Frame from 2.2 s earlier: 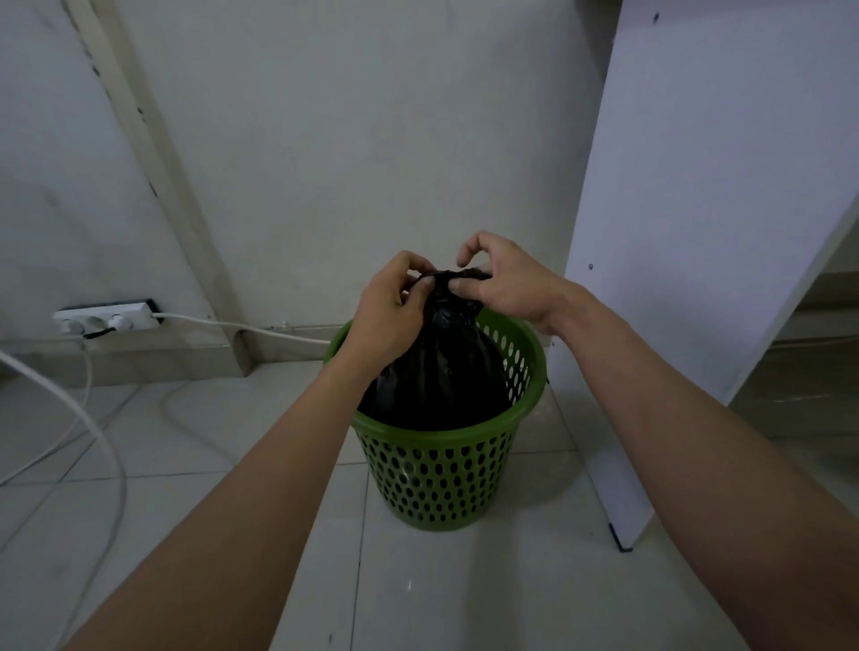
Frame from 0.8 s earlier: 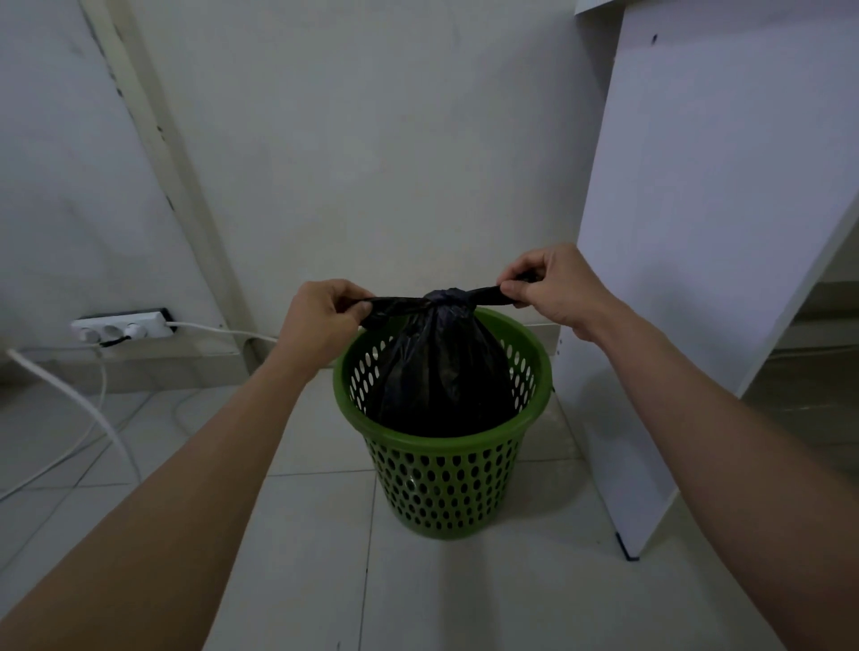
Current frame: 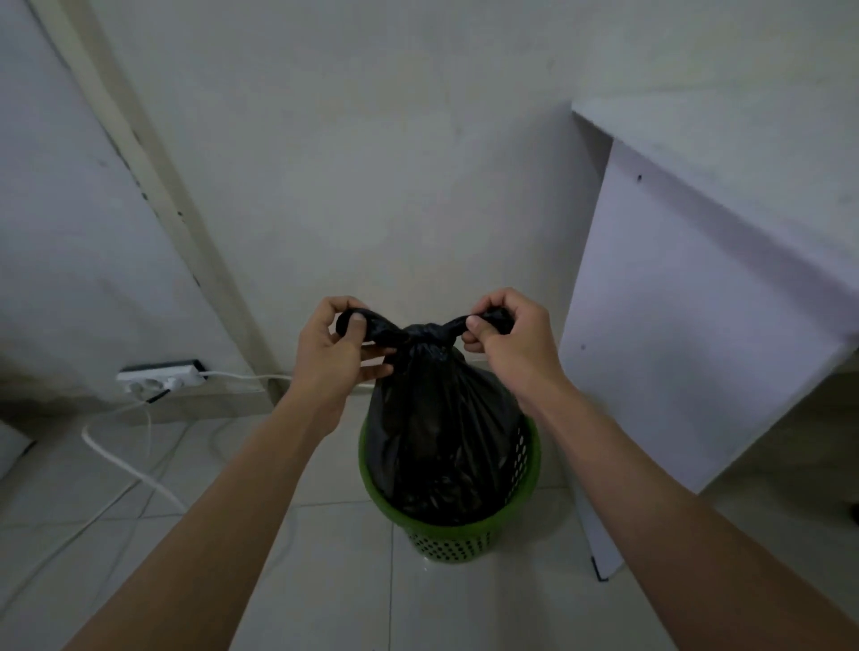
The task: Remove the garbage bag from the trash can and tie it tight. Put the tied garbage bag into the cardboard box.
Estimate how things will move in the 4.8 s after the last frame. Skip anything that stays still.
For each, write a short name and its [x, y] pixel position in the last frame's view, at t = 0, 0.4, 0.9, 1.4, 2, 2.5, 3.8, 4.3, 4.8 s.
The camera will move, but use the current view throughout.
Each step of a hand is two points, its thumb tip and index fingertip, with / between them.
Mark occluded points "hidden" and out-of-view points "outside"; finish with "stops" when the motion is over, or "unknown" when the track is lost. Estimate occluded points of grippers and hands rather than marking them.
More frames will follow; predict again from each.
full black garbage bag: [438, 423] [430, 288] outside hidden hidden hidden hidden outside outside
left hand: [356, 316]/[366, 317] outside unknown
right hand: [479, 324]/[476, 319] outside unknown

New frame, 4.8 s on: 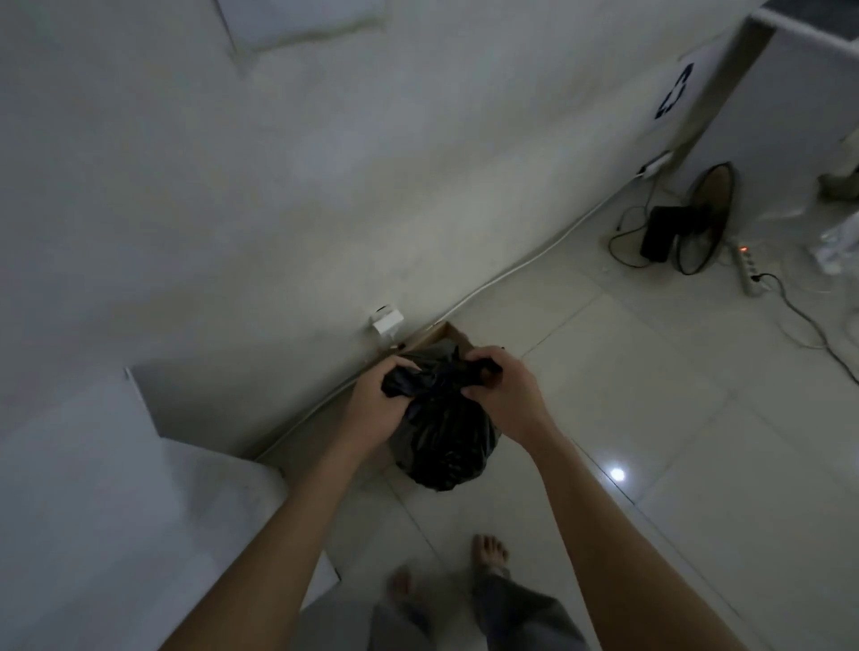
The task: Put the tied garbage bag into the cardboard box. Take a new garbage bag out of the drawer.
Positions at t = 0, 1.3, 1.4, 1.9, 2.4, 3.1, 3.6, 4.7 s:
full black garbage bag: [442, 423] [430, 408] stops
left hand: [412, 396]/[424, 375] [417, 380]/[418, 367] [419, 372]/[418, 356] [400, 290]/[393, 255] [244, 427]/[239, 364] outside outside outside
right hand: [461, 390]/[462, 359] [441, 363]/[438, 352] [443, 346]/[440, 336] [419, 245]/[414, 224] [248, 372]/[241, 336] outside outside outside

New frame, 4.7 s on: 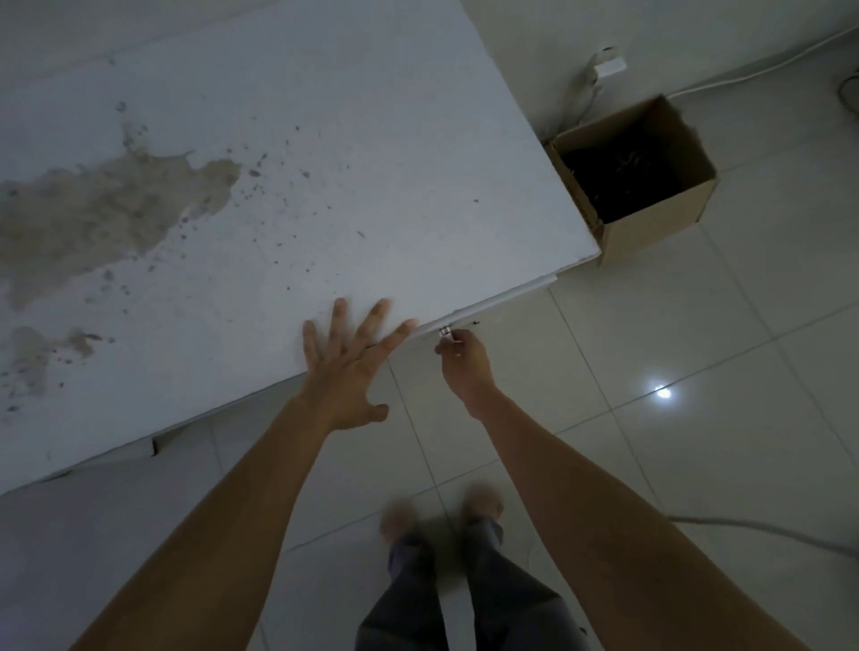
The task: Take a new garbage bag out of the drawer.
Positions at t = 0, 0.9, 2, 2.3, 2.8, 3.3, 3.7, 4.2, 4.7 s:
empty black garbage bag with orange tabs: hidden [458, 347] [452, 349] [476, 372] [397, 301] [379, 260] [371, 254] stops
white desk drawer: [447, 325] [461, 352] [456, 357] [457, 356] [459, 354] [457, 353] [454, 348] [450, 327] [448, 320]
left hand: [390, 413]/[404, 319] [423, 376]/[416, 332] [417, 380]/[410, 360] [410, 373]/[424, 349] [343, 330]/[342, 317] [366, 315]/[352, 305] [375, 312]/[364, 275] stops
right hand: [445, 339]/[440, 344] [462, 393]/[458, 397] [463, 392]/[459, 396] [458, 399]/[453, 394] [463, 396]/[458, 394] [462, 395]/[458, 394] [460, 387]/[456, 394] [449, 350]/[442, 355] [446, 336]/[441, 340]

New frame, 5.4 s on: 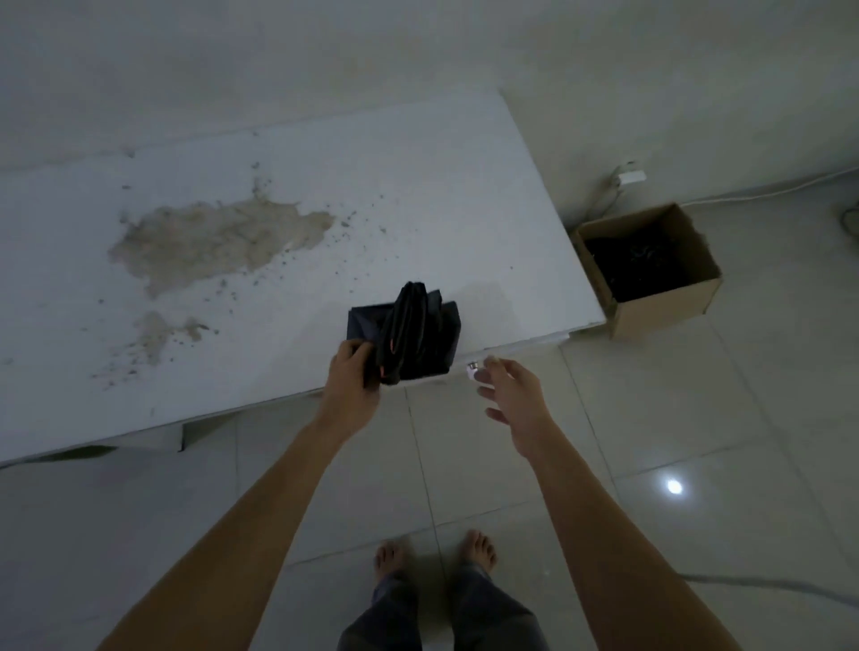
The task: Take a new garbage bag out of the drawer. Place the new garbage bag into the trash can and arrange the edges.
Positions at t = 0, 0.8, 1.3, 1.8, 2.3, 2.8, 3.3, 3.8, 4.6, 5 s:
empty black garbage bag with orange tabs: [404, 336] outside outside outside outside outside outside outside outside outside
left hand: [370, 383]/[379, 367] outside outside outside outside outside outside outside outside outside
right hand: [489, 357]/[480, 366] outside outside outside outside outside outside [17, 385]/[27, 380] outside outside

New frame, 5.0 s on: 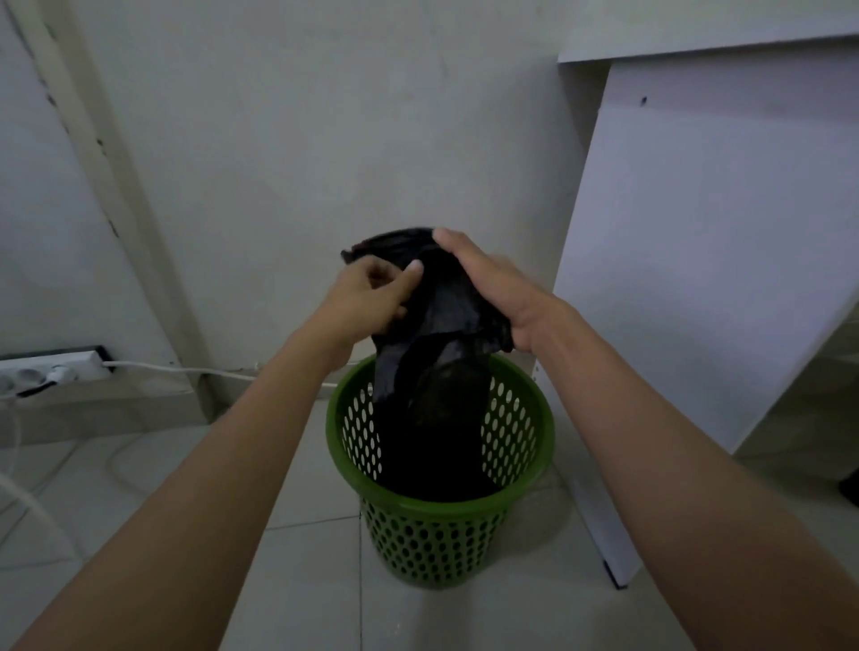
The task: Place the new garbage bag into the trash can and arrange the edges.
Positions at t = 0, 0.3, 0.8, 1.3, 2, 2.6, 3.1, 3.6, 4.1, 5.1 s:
empty black garbage bag with orange tabs: [432, 356] [422, 364] [429, 342] [456, 379] [436, 373] [442, 415] [450, 413] [436, 404] [433, 408] [433, 416]
left hand: [417, 264]/[403, 285] [416, 286]/[422, 278] [340, 303]/[340, 284] [384, 277]/[373, 292] [372, 327]/[367, 312] [338, 383]/[349, 353] [430, 385]/[428, 368] [369, 375]/[368, 349] [356, 380]/[329, 399] [373, 366]/[355, 359]
right hand: [433, 234]/[424, 273] [442, 265]/[419, 284] [488, 283]/[504, 290] [463, 302]/[472, 318] [511, 323]/[494, 309] [486, 350]/[485, 333] [453, 334]/[459, 342] [491, 326]/[489, 333] [478, 367]/[493, 347] [465, 340]/[477, 346]

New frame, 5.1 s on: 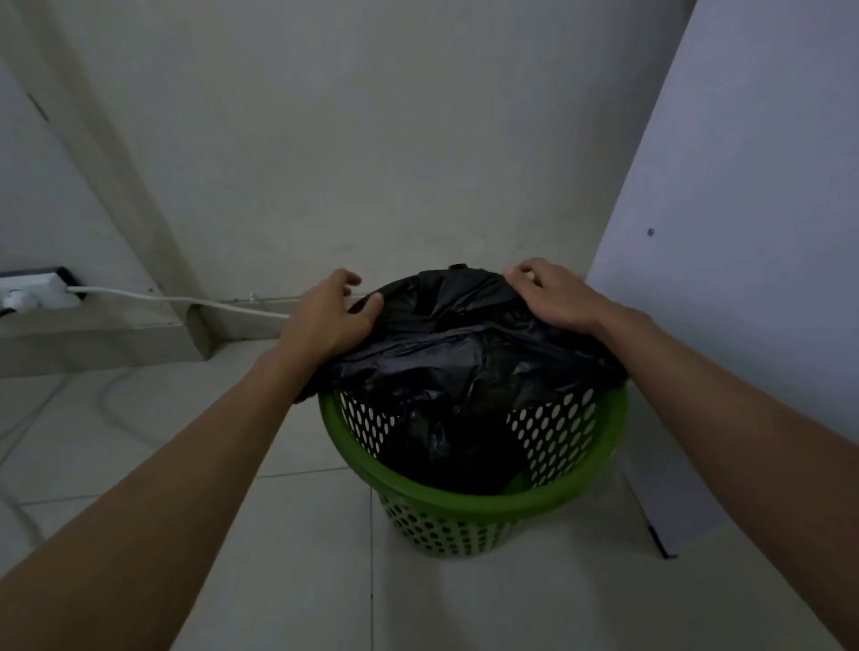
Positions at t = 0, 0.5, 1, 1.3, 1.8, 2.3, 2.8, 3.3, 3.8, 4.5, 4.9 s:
empty black garbage bag with orange tabs: [459, 360] [452, 376] [462, 400] [480, 404] [472, 405] [464, 404] [456, 381] [469, 381] [461, 351] [457, 354] [451, 350]
green perforated trash can: [459, 494] [459, 494] [459, 494] [459, 494] [459, 494] [459, 494] [459, 494] [466, 559] [496, 483] hidden hidden
left hand: [383, 296]/[362, 288] [445, 462]/[387, 443] [442, 544]/[424, 511] [478, 530]/[469, 507] [443, 545]/[455, 439] [471, 400]/[463, 332] [407, 388]/[392, 366] [372, 364]/[361, 352] [376, 353]/[364, 316] [446, 458]/[444, 389] [479, 475]/[458, 444]
right hand: [503, 265]/[515, 275] [544, 493]/[556, 463] [575, 517]/[602, 514] [560, 577]/[608, 545] [536, 591]/[562, 547] [473, 392]/[476, 378] [517, 397]/[518, 367] [559, 365]/[544, 334] [574, 334]/[562, 286] [580, 358]/[582, 363] [542, 364]/[583, 362]

